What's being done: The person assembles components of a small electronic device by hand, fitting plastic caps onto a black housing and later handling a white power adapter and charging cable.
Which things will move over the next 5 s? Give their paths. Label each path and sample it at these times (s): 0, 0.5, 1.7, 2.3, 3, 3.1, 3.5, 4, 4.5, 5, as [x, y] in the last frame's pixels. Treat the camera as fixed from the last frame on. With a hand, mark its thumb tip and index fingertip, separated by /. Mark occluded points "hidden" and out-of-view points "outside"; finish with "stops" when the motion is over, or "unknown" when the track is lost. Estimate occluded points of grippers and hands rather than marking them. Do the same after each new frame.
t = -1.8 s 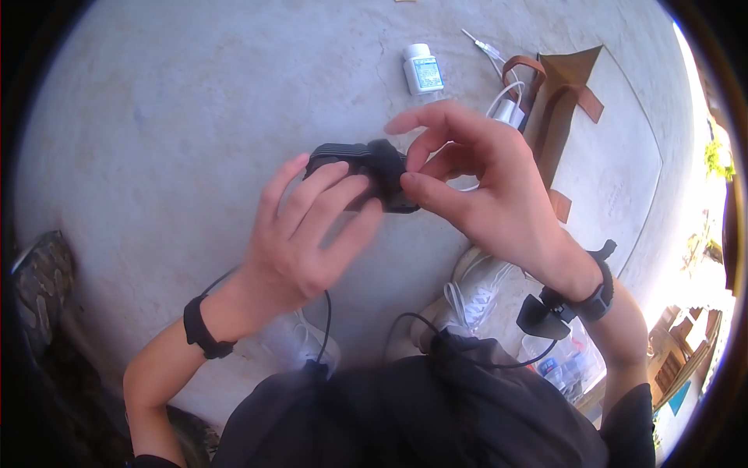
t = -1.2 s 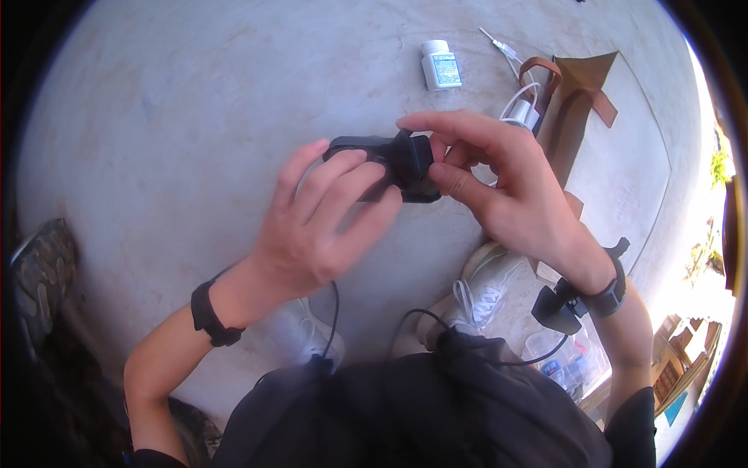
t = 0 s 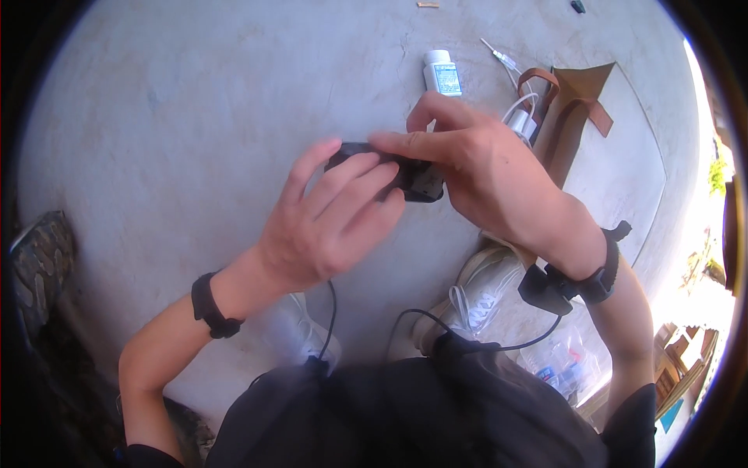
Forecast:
black angular plastic cap: hidden outside outside outside outside outside outside outside [381, 270] [376, 203]
left hand: [369, 204]/[388, 192] [363, 216]/[389, 176] [367, 204]/[384, 162] [358, 203]/[380, 162] [371, 226]/[380, 153] [377, 232]/[378, 157] [354, 177]/[330, 89] [376, 50]/outside [372, 281]/[399, 234] [363, 219]/[375, 171]
right hand: [451, 158]/[380, 141] [456, 166]/[432, 117] [419, 206]/[400, 151] [423, 211]/[398, 147] outside outside outside outside [402, 267]/[392, 219] [414, 275]/[401, 237]

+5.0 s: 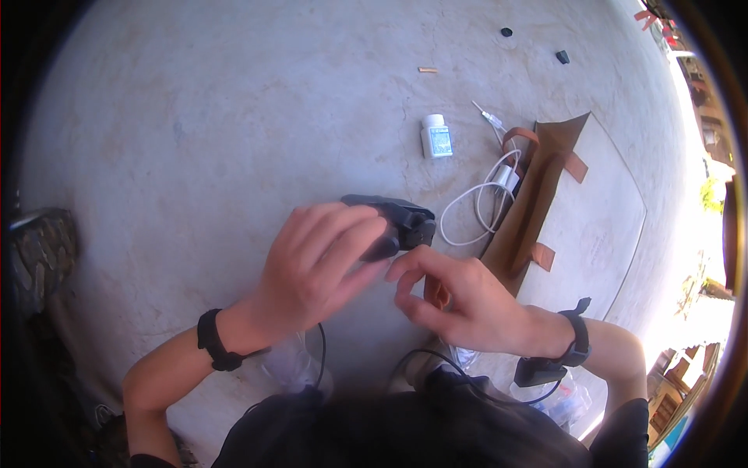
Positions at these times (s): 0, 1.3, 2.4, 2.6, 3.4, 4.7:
black angular plastic cap: [380, 246] [388, 221] hidden hidden hidden hidden
left hand: [366, 260]/[379, 220] [377, 250]/[388, 191] [355, 238]/[342, 168] [341, 213]/[328, 150] [294, 197]/[285, 152] outside
right hand: [408, 307]/[398, 275] [405, 292]/[398, 269] [502, 95]/[500, 100] [509, 66]/[510, 67] [496, 44]/[494, 30] [551, 52]/[545, 63]

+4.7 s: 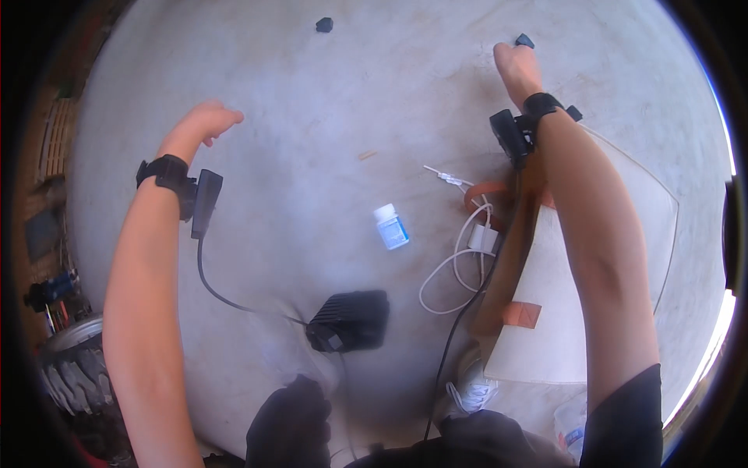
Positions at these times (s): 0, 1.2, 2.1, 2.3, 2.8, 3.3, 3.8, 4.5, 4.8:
small rounded black cap: hidden hidden hidden [368, 200] [263, 279] [325, 376] [383, 442] [361, 362] [359, 363]
black angular plastic cap: [524, 41] [516, 55] [372, 89] [335, 211] [230, 296] [365, 454] hidden hidden hidden
black angular plastic cap: [324, 25] [310, 54] [255, 79] [239, 123] [211, 334] hidden hidden hidden hidden
left hand: [239, 122]/[223, 121] [302, 65]/[301, 59] [255, 85]/[259, 65] [240, 126]/[242, 103] [232, 316]/[231, 304] [334, 435]/[325, 411] [344, 425]/[339, 416] [347, 420]/[341, 404] [348, 420]/[342, 404]
right hand: [503, 48]/[507, 60] [510, 62]/[527, 55] [373, 100]/[398, 94] [333, 228]/[357, 203] [246, 311]/[263, 287] outside/[367, 429] [358, 462]/[370, 426] [396, 358]/[393, 336] [394, 366]/[393, 348]

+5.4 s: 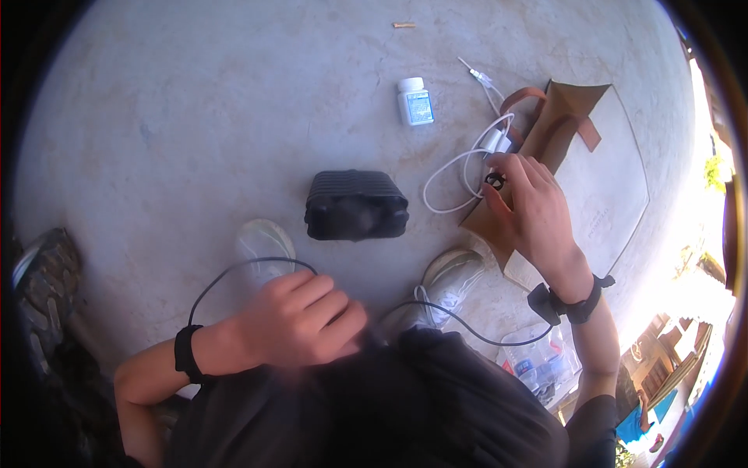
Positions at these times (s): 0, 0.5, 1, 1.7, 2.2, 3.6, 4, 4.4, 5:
black angular plastic cap: hidden [385, 328] [394, 309] [407, 217] [407, 212] [403, 217] [392, 220] [390, 221] [386, 229]
left hand: [342, 331]/[343, 310] [357, 323]/[347, 310] [372, 312]/[357, 306] [374, 309]/[364, 306] [375, 308]/[362, 303] [353, 297]/[380, 284] [357, 290]/[378, 276] [355, 289]/[374, 277] [258, 153]/[255, 129]
right hand: [490, 188]/[496, 174] [412, 320]/[388, 277] [401, 321]/[397, 272] [413, 240]/[401, 197] [411, 238]/[399, 185] [401, 245]/[402, 197] [389, 245]/[390, 198] [387, 246]/[386, 197] [386, 250]/[386, 213]

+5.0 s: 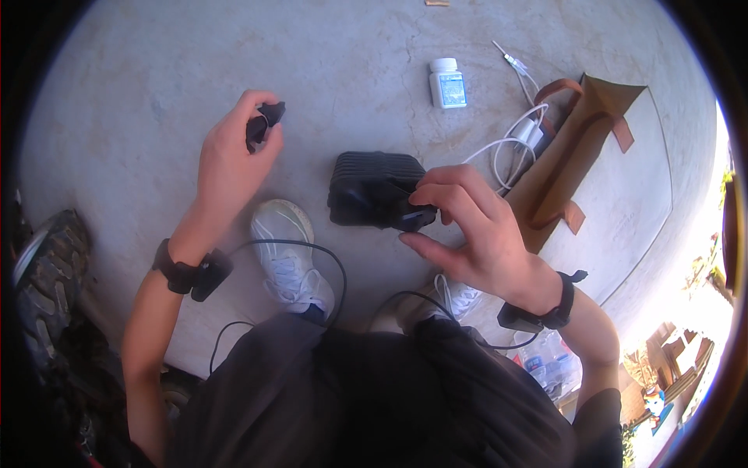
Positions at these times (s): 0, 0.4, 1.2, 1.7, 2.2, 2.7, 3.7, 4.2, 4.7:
black angular plastic cap: [272, 112] [271, 113] [277, 116] [286, 132] [362, 222] [372, 220] [358, 209] [392, 249] [422, 272]
black angular plastic cap: [415, 216] [416, 215] [413, 224] [411, 237] [410, 247] [408, 255] [438, 217] [448, 254] [477, 257]
black angular plastic cap: [256, 131] [255, 130] [252, 130] [248, 156] hidden hidden [314, 216] [336, 235] [362, 257]
left hand: [278, 130]/[275, 105] [270, 128]/[262, 98] [279, 128]/[265, 104] [295, 153]/[270, 127] [351, 236]/[349, 202] [352, 233]/[358, 201] [349, 225]/[350, 181] [365, 283]/[396, 198] [406, 306]/[411, 236]
right hand: [413, 238]/[417, 200] [413, 239]/[418, 198] [414, 244]/[416, 196] [426, 264]/[436, 256] [423, 236]/[414, 225] [417, 268]/[410, 257] [424, 235]/[440, 201] [431, 280]/[466, 224] [430, 296]/[486, 213]

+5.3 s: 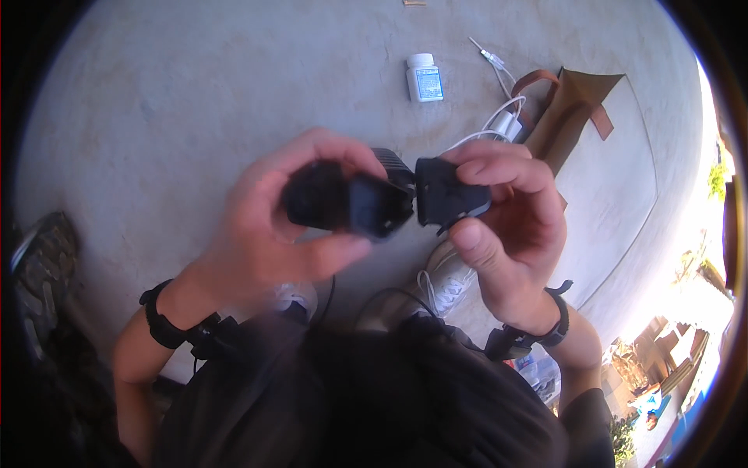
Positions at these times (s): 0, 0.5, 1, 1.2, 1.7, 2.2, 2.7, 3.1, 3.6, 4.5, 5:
black ribbed housing: [392, 167] [392, 167] [392, 167] [392, 167] [392, 167] [392, 167] [392, 167] [392, 167] [362, 186] stops
black plastic plug insert: hidden hidden hidden hidden hidden [391, 191] [391, 193] [391, 195] [415, 205] [417, 196] [417, 194]
black angular plastic cap: [380, 207] [285, 143] [287, 158] [278, 165] [278, 165] [278, 165] [278, 165] [278, 165] hidden hidden hidden
black angular plastic cap: [450, 193] [464, 205] [389, 195] [381, 187] [437, 135] [428, 149] [415, 145] stops
black angular plastic cap: [316, 195] [256, 139] [270, 136] [276, 138] [276, 138] [276, 138] [276, 138] hidden hidden hidden hidden
black angular plastic cap: hidden hidden hidden hidden [325, 196] [305, 165] [248, 135] [257, 135] [274, 134] stops
left hand: [356, 245]/[358, 160] [279, 159]/[282, 124] [276, 169]/[289, 138] [276, 162]/[285, 122] [322, 205]/[332, 179] [310, 178]/[307, 153] [258, 133]/[259, 115] [288, 164]/[308, 132] [337, 212]/[353, 188] [335, 204]/[358, 194] [334, 202]/[350, 197]
right hand: [437, 236]/[472, 166] [463, 171]/[454, 185] [378, 208]/[384, 171] [380, 202]/[383, 172] [439, 158]/[449, 144] [436, 172]/[439, 141] [405, 212]/[414, 176] [397, 216]/[398, 181] [413, 225]/[416, 181] [413, 218]/[417, 175] [411, 217]/[418, 174]

